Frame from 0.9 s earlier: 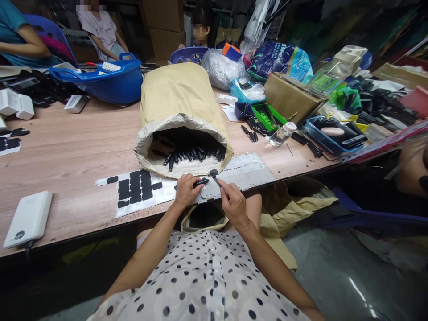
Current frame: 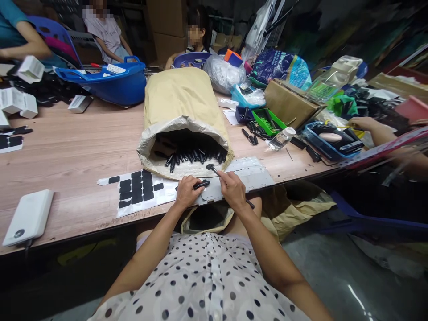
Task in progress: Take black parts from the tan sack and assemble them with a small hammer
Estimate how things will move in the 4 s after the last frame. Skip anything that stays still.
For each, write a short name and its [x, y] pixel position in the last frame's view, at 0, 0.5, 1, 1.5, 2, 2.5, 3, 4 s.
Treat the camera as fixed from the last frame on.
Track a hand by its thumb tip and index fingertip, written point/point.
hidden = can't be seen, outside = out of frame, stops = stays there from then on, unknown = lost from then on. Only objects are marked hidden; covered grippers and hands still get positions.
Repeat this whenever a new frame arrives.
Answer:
black plastic part: [201, 185] [209, 194] hidden hidden hidden hidden hidden hidden
black plastic part: [173, 165] [173, 165] [173, 165] [173, 165] [175, 165] [200, 183] stops
left hand: [201, 187]/[202, 184] [209, 198]/[211, 195] [199, 223]/[204, 221] [193, 176]/[190, 179] [178, 169]/[176, 169] [200, 185]/[201, 182] stops

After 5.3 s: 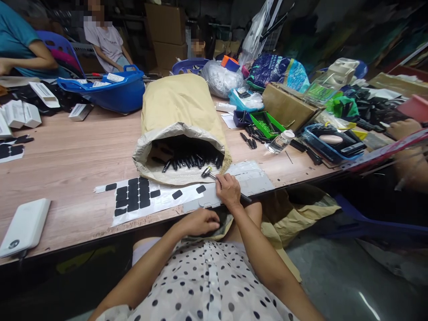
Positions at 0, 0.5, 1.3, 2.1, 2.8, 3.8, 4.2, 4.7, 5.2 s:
small hammer with black handle: [225, 185] [225, 185] [225, 186] [215, 196] [225, 187] [224, 185] [225, 185] [227, 187] [230, 187]
black plastic part: [167, 166] [167, 164] [198, 189] [197, 189] [199, 189] hidden hidden hidden hidden
left hand: [214, 222]/[217, 222] [167, 167]/[166, 165] [198, 191]/[199, 189] [198, 192]/[200, 190] [199, 192]/[199, 191] [204, 231]/[208, 229] [211, 221]/[214, 222] [181, 165]/[175, 165] [183, 168]/[179, 168]
right hand: [218, 181]/[215, 176] [217, 180]/[214, 176] [217, 179]/[215, 177] [214, 194]/[206, 187] [217, 180]/[214, 178] [214, 180]/[213, 179] [215, 180]/[213, 178] [219, 181]/[217, 179] [221, 181]/[220, 179]

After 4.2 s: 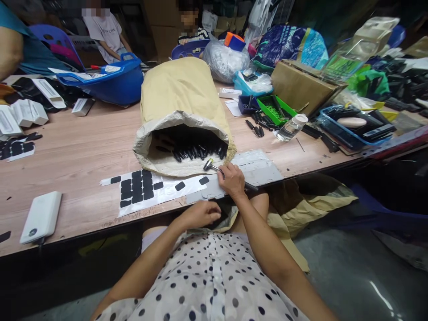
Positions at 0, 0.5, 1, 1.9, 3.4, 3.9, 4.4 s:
tan paper sack with grey lining: [219, 220] [219, 220] [219, 220] [219, 220] [219, 220] [200, 220] [189, 222]
left hand: [215, 212]/[218, 213] [184, 157]/[178, 157] [185, 160]/[182, 160] [180, 156]/[177, 155] [191, 156]/[182, 150] [193, 220]/[187, 225] [151, 216]/[154, 213]
right hand: [219, 172]/[217, 170] [223, 173]/[222, 171] [225, 173]/[224, 170] [224, 173]/[224, 167] [246, 196]/[246, 195] [206, 205]/[209, 208] [217, 203]/[217, 205]

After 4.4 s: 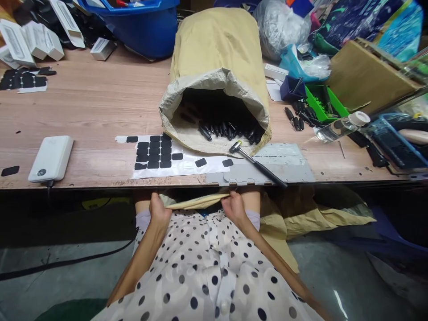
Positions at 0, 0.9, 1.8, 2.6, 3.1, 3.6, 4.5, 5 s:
small hammer with black handle: [258, 165] [258, 165] [258, 167] [224, 188] [224, 186] [247, 176] [247, 172] [246, 172]
tan paper sack with grey lining: [197, 201] [207, 200] stops
black plastic part: [205, 133] [205, 133] [205, 131] [203, 171] [204, 170] [209, 168] hidden hidden
left hand: [158, 185]/[160, 184] [172, 191]/[166, 200] [206, 136]/[204, 135] [207, 175]/[206, 172] [207, 175]/[207, 173] [206, 168]/[205, 172] [203, 207]/[204, 205] [201, 128]/[198, 126]
right hand: [226, 188]/[226, 191] [237, 200]/[241, 213] [249, 159]/[248, 159] [222, 186]/[216, 173] [223, 187]/[212, 172] [241, 169]/[236, 161] [239, 166]/[236, 159] [238, 166]/[234, 159]

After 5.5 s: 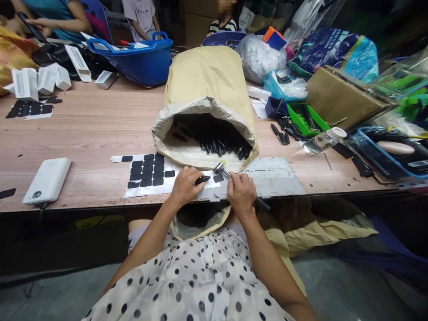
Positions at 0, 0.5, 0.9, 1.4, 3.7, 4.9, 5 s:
small hammer with black handle: [239, 187] [228, 194] [224, 196] [239, 185] [242, 182] [234, 192] [231, 195]
right hand: [232, 179]/[228, 172] [224, 189]/[218, 177] [221, 192]/[212, 180] [230, 177]/[225, 172] [230, 175]/[229, 170] [229, 189]/[222, 179] [228, 189]/[220, 179]

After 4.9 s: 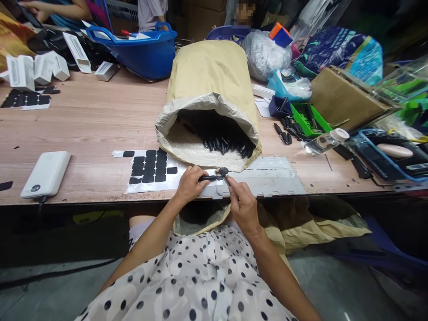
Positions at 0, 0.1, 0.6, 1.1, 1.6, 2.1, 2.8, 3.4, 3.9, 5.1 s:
small hammer with black handle: [235, 191] [232, 193] [229, 190] [243, 179] [243, 179] [242, 179] [241, 180] [242, 180] [232, 190] [241, 181]
black plastic part: [207, 178] [206, 179] [208, 178] [207, 178] [214, 214] hidden hidden hidden hidden hidden
left hand: [206, 181]/[208, 177] [206, 180]/[208, 177] [207, 181]/[208, 178] [207, 179]/[208, 178] [213, 215]/[213, 218] [210, 220]/[211, 218] [187, 139]/[188, 134] [207, 178]/[209, 172] [208, 178]/[210, 175] [206, 178]/[210, 171]
right hand: [230, 188]/[223, 177] [229, 188]/[221, 178] [226, 183]/[220, 174] [234, 171]/[232, 167] [233, 171]/[231, 166] [233, 171]/[230, 166] [232, 171]/[229, 167] [233, 170]/[230, 167] [227, 186]/[220, 174] [231, 172]/[230, 168]

